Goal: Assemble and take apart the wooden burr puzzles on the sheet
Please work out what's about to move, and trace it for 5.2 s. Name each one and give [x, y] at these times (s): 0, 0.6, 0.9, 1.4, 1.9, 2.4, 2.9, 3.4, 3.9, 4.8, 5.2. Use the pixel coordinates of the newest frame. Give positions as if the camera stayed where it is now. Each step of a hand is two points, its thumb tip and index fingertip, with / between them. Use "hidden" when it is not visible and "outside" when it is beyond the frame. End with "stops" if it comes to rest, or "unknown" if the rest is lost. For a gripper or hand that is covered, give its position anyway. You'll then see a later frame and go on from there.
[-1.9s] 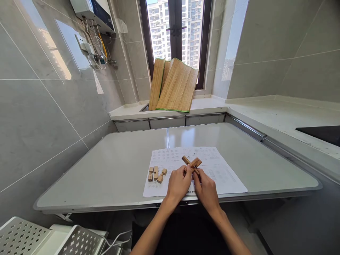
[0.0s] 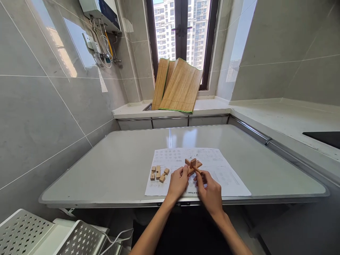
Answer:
dark wooden cross burr puzzle: [193, 166] [216, 153] [215, 152] [216, 152] stops
light wooden puzzle piece with narrow notch: [158, 172] [158, 172] [158, 172] [158, 172] [158, 172] [158, 172] [158, 173] [158, 174] [173, 175] [186, 181] [186, 181]
light notched wooden puzzle piece: [165, 175] [165, 175] [165, 175] [165, 175] [165, 175] [165, 175] [164, 175] [164, 175] [178, 175] [195, 180] [196, 180]
right hand: [199, 175]/[196, 174] [221, 153]/[221, 155] [220, 153]/[220, 155] [220, 153]/[222, 158] [218, 161]/[219, 163] [202, 170]/[202, 174] [202, 170]/[202, 174] [202, 169]/[202, 174] [203, 169]/[203, 173] [199, 173]/[199, 174] [194, 187]/[195, 175]

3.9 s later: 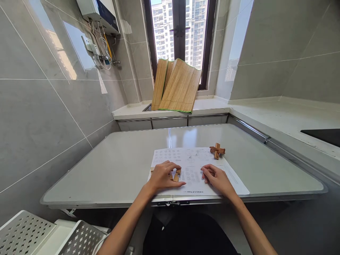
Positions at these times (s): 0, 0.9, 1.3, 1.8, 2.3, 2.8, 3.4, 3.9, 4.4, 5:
light notched wooden puzzle piece: [152, 170] [154, 174] [155, 175] [176, 183] [175, 182] [175, 182] [174, 181] [174, 175] [174, 170] [166, 173]
light wooden puzzle piece with narrow notch: [172, 174] [185, 181] stops
light notched wooden puzzle piece: [177, 175] [194, 179] [195, 179] [196, 178] [190, 173] [189, 176] [186, 177] [173, 181] [174, 173] [175, 172]
left hand: [184, 184]/[182, 172] [172, 177]/[165, 162] [160, 183]/[155, 170] [185, 197]/[178, 174] [186, 195]/[178, 173] [185, 194]/[177, 173] [182, 191]/[176, 171] [176, 185]/[172, 167] [175, 181]/[178, 176] [171, 177]/[174, 170]
right hand: [201, 168]/[202, 172] [198, 172]/[198, 173] [193, 186]/[194, 174] [194, 185]/[195, 171] [189, 180]/[187, 165] [184, 182]/[185, 167] [181, 186]/[182, 168] [169, 195]/[169, 174] [175, 184]/[170, 168] [179, 173]/[176, 171]

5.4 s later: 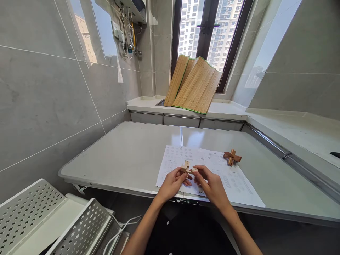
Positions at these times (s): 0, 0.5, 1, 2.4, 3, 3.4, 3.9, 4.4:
light notched wooden puzzle piece: [186, 167] [188, 168] [189, 169] [188, 173] [187, 173] [189, 175] [189, 177] [190, 179]
light notched wooden puzzle piece: [189, 171] [187, 170] [189, 173] [195, 172] [196, 174] [201, 174] [202, 166] [196, 173]
right hand: [195, 172]/[193, 170] [196, 176]/[191, 172] [198, 178]/[195, 175] [198, 177]/[199, 174] [201, 179]/[202, 176] [199, 175]/[199, 178] [200, 169]/[199, 164] [197, 174]/[196, 171]

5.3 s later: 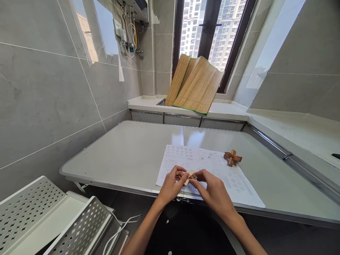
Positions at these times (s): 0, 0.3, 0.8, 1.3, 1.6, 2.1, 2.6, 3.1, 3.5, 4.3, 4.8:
light notched wooden puzzle piece: [188, 178] [186, 178] [188, 176] [191, 179] [197, 178] [236, 169] stops
light wooden puzzle piece with narrow notch: [192, 183] [190, 184] [192, 182] [192, 181] [199, 180] [237, 170] stops
light notched wooden puzzle piece: [191, 176] [188, 179] [189, 175] [191, 177] [199, 176] [237, 168] stops
left hand: [189, 174]/[187, 174] [185, 170]/[187, 175] [196, 188]/[192, 170] [196, 193]/[195, 169] [195, 193]/[194, 168] [193, 184]/[193, 175] [192, 180]/[194, 177] [194, 176]/[196, 175] [191, 150]/[192, 151] [188, 140]/[188, 142] [182, 134]/[182, 136]
right hand: [193, 179]/[194, 180] [191, 175]/[193, 178] [197, 172]/[195, 175] [199, 174]/[196, 186] [205, 172]/[204, 185] [243, 168]/[245, 180] [243, 167]/[246, 178] [229, 173]/[233, 184] [224, 172]/[229, 183] [223, 169]/[229, 181] [220, 170]/[227, 183]

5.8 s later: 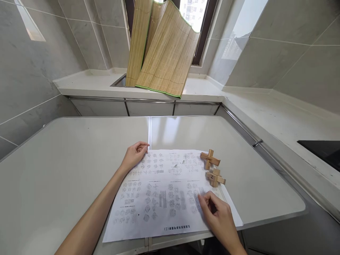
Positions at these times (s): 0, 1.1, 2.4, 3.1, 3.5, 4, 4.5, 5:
dark wooden cross burr puzzle: [209, 159] [208, 157] [162, 155] [162, 157] [162, 158] [165, 163] stops
flat dark wooden puzzle slat: hidden hidden [155, 157] [154, 155] [154, 156] [160, 166] stops
left hand: [148, 146]/[150, 147] [159, 165]/[163, 165] [165, 160]/[162, 149] [165, 163]/[163, 149] [164, 166]/[164, 154] [171, 174]/[167, 153] [171, 174]/[167, 154] [170, 171]/[165, 151]
right hand: [199, 197]/[208, 211] [214, 159]/[218, 165] [168, 154]/[168, 158] [166, 159]/[168, 163] [166, 162]/[168, 166] [168, 159]/[174, 166] stops

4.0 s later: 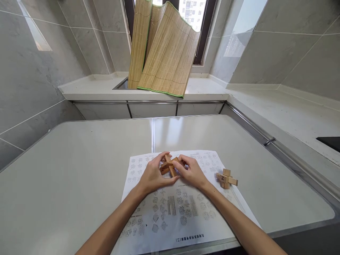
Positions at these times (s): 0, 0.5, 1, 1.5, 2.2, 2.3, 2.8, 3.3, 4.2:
dark wooden cross burr puzzle: [171, 165] [170, 165] [170, 164] [171, 165] [166, 160] [166, 160] [169, 161] [167, 160] [172, 153]
flat dark wooden puzzle slat: [165, 169] [165, 169] [165, 167] [165, 167] [157, 161] [157, 161] [156, 162] [154, 162] [151, 160]
left hand: [178, 177]/[172, 155] [178, 177]/[172, 155] [177, 174]/[171, 153] [175, 173]/[170, 152] [173, 168]/[167, 149] [173, 168]/[167, 149] [173, 170]/[168, 149] [167, 167]/[163, 145] [158, 170]/[150, 150]
right hand: [175, 161]/[181, 169] [175, 160]/[181, 168] [175, 159]/[180, 167] [175, 161]/[178, 168] [172, 165]/[171, 165] [171, 166]/[171, 165] [168, 170]/[172, 172] [166, 172]/[168, 171] [176, 160]/[179, 158]

